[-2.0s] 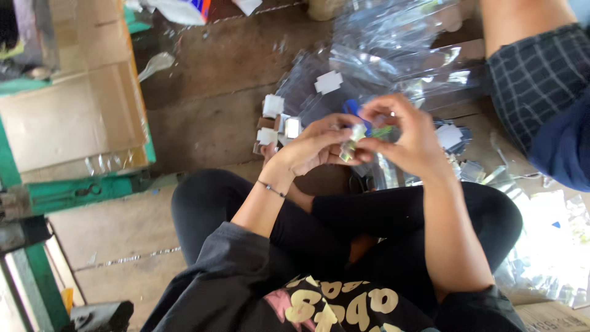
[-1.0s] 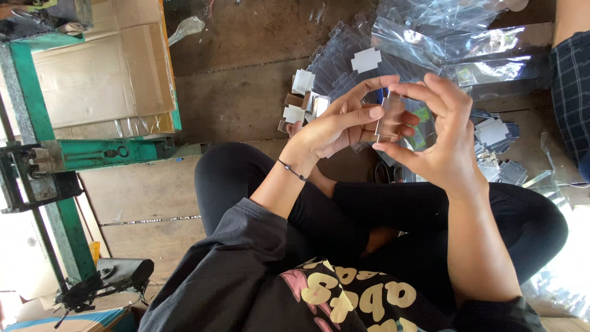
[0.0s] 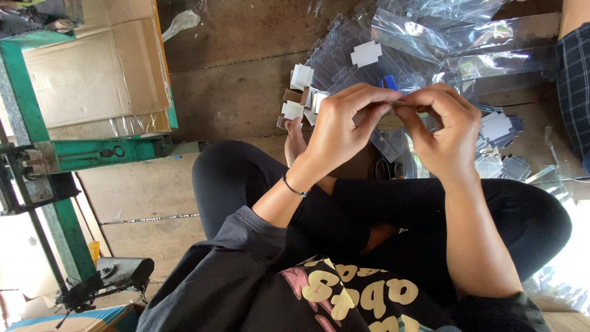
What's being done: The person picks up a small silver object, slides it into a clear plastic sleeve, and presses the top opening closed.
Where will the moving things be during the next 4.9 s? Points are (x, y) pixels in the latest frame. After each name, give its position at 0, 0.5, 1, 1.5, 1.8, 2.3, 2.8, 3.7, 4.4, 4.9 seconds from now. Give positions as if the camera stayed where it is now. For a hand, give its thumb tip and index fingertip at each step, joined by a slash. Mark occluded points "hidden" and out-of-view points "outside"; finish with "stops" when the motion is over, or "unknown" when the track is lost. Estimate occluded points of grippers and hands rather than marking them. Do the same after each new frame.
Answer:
small silver and white folding card: (395, 107) (390, 105) (391, 110) (395, 111) (392, 106) (394, 102) (392, 110) hidden (319, 76) (319, 76)
small silver and white folding card: hidden hidden hidden hidden hidden hidden hidden (359, 109) (393, 99) (387, 105)
left hand: (387, 106)/(398, 93) (381, 99)/(377, 65) (382, 109)/(390, 102) (397, 110)/(393, 77) (393, 110)/(396, 92) (383, 107)/(389, 78) (392, 113)/(396, 102) (343, 82)/(319, 56) (386, 105)/(396, 84) (384, 98)/(384, 101)
right hand: (399, 106)/(403, 104) (402, 109)/(407, 94) (407, 106)/(406, 105) (402, 114)/(409, 95) (403, 111)/(402, 97) (410, 111)/(404, 91) (404, 108)/(400, 108) (360, 124)/(359, 90) (400, 97)/(408, 85) (404, 94)/(397, 93)

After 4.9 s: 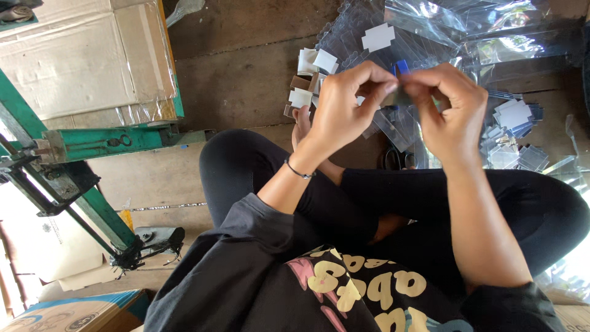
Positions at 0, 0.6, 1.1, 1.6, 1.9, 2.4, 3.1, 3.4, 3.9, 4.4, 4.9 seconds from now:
small silver and white folding card: (396, 92) (408, 86) (408, 83) (404, 83) (405, 91) (403, 89) (406, 99) (409, 100) (411, 97) (397, 91) hidden
left hand: (394, 85)/(394, 87) (405, 94)/(413, 75) (403, 91)/(411, 68) (391, 84)/(385, 77) (392, 83)/(398, 71) (399, 88)/(400, 85) (404, 98)/(411, 77) (405, 99)/(413, 72) (409, 99)/(417, 71) (394, 94)/(401, 88) (342, 77)/(330, 53)
right hand: (415, 80)/(407, 79) (413, 85)/(418, 80) (411, 88)/(419, 71) (410, 83)/(418, 77) (404, 96)/(411, 72) (412, 87)/(411, 80) (415, 91)/(421, 81) (414, 89)/(429, 67) (420, 92)/(430, 75) (413, 92)/(407, 92) (353, 142)/(334, 118)

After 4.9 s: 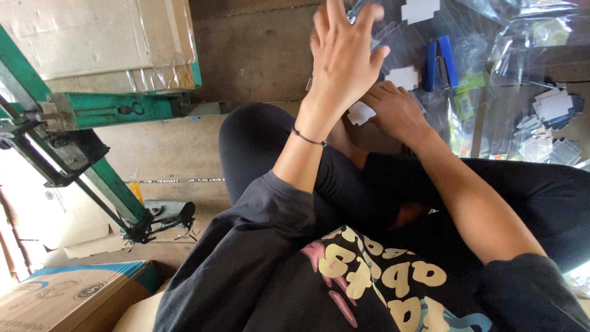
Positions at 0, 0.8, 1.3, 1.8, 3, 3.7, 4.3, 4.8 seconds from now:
small silver and white folding card: (360, 113) (353, 114) (356, 117) (357, 116) hidden hidden (372, 97) (431, 81)
left hand: (383, 48)/(374, 19) (400, 59)/(390, 29) (399, 59)/(390, 29) (403, 58)/(389, 29) (411, 38)/outside (406, 28)/outside (394, 32)/(370, 0) (424, 21)/(459, 55)
right hand: (377, 123)/(359, 95) (367, 114)/(359, 103) (357, 109)/(363, 101) (371, 111)/(360, 91) (380, 114)/(373, 98) (364, 114)/(362, 96) (361, 96)/(365, 74) (431, 71)/(445, 57)

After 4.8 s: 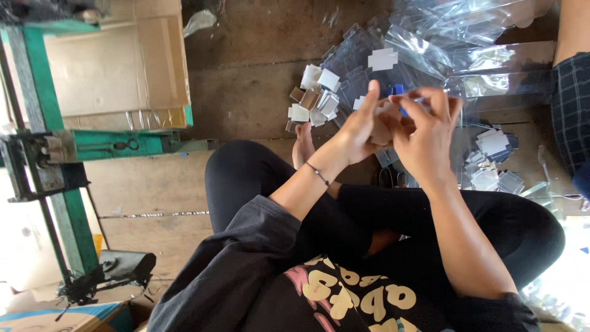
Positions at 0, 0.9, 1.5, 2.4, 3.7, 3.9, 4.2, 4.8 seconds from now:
small silver and white folding card: (385, 120) (377, 107) (396, 100) (402, 98) (396, 117) (408, 99) (409, 110) (402, 104)
left hand: (374, 75)/(407, 100) (364, 77)/(408, 103) (380, 96)/(384, 84) (386, 96)/(387, 75) (388, 111)/(397, 104) (391, 108)/(393, 102) (405, 114)/(410, 88) (391, 106)/(389, 96)
right hand: (385, 112)/(394, 101) (374, 132)/(392, 94) (408, 109)/(417, 107) (408, 104)/(429, 88) (404, 108)/(400, 104) (404, 105)/(421, 85) (403, 119)/(424, 102) (403, 114)/(415, 92)

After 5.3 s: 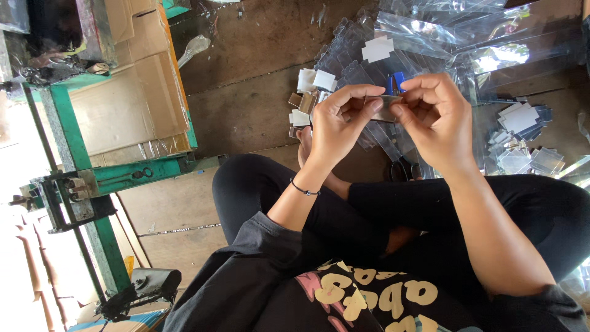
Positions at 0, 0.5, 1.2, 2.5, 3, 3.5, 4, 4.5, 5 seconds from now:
small silver and white folding card: (387, 106) (382, 104) (395, 116) (301, 83) hidden hidden hidden hidden hidden
small silver and white folding card: hidden hidden hidden hidden hidden hidden hidden (399, 90) (388, 102)
stack of flat silver and white cards: hidden hidden hidden (361, 102) (360, 102) (348, 93) (357, 92) (369, 107) (350, 107)
left hand: (380, 102)/(380, 91) (384, 110)/(385, 89) (394, 116)/(399, 91) (293, 77)/(301, 69) (299, 75)/(284, 62) (306, 74)/(296, 60) (334, 69)/(391, 58) (353, 75)/(386, 92) (387, 108)/(390, 85)
right hand: (395, 105)/(405, 90) (394, 100)/(388, 92) (401, 110)/(416, 86) (407, 82)/(406, 79) (373, 114)/(366, 96) (360, 107)/(359, 71) (377, 107)/(390, 84) (417, 87)/(416, 87) (399, 102)/(402, 83)

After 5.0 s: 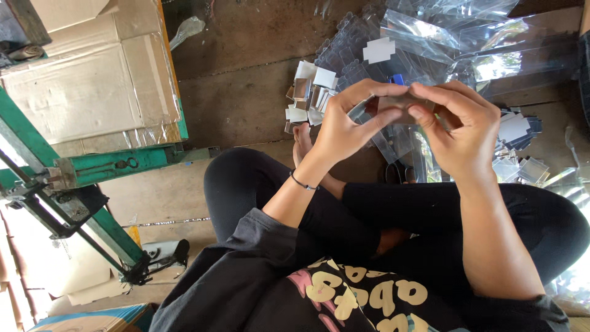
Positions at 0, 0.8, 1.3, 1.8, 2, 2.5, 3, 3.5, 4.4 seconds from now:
stack of flat silver and white cards: (361, 108) (360, 111) (363, 116) (364, 123) (352, 112) (358, 110) (344, 100) (359, 115) (350, 103)
left hand: (398, 112)/(403, 88) (397, 107)/(400, 98) (399, 115)/(404, 101) (394, 115)/(394, 113) (388, 104)/(391, 99) (399, 116)/(400, 93) (381, 100)/(376, 87) (400, 116)/(401, 99) (388, 98)/(388, 96)
right hand: (409, 106)/(414, 86) (407, 110)/(416, 80) (404, 109)/(407, 107) (409, 109)/(408, 111) (403, 107)/(425, 87) (408, 108)/(408, 98) (394, 112)/(406, 96) (407, 105)/(408, 100) (407, 102)/(418, 82)

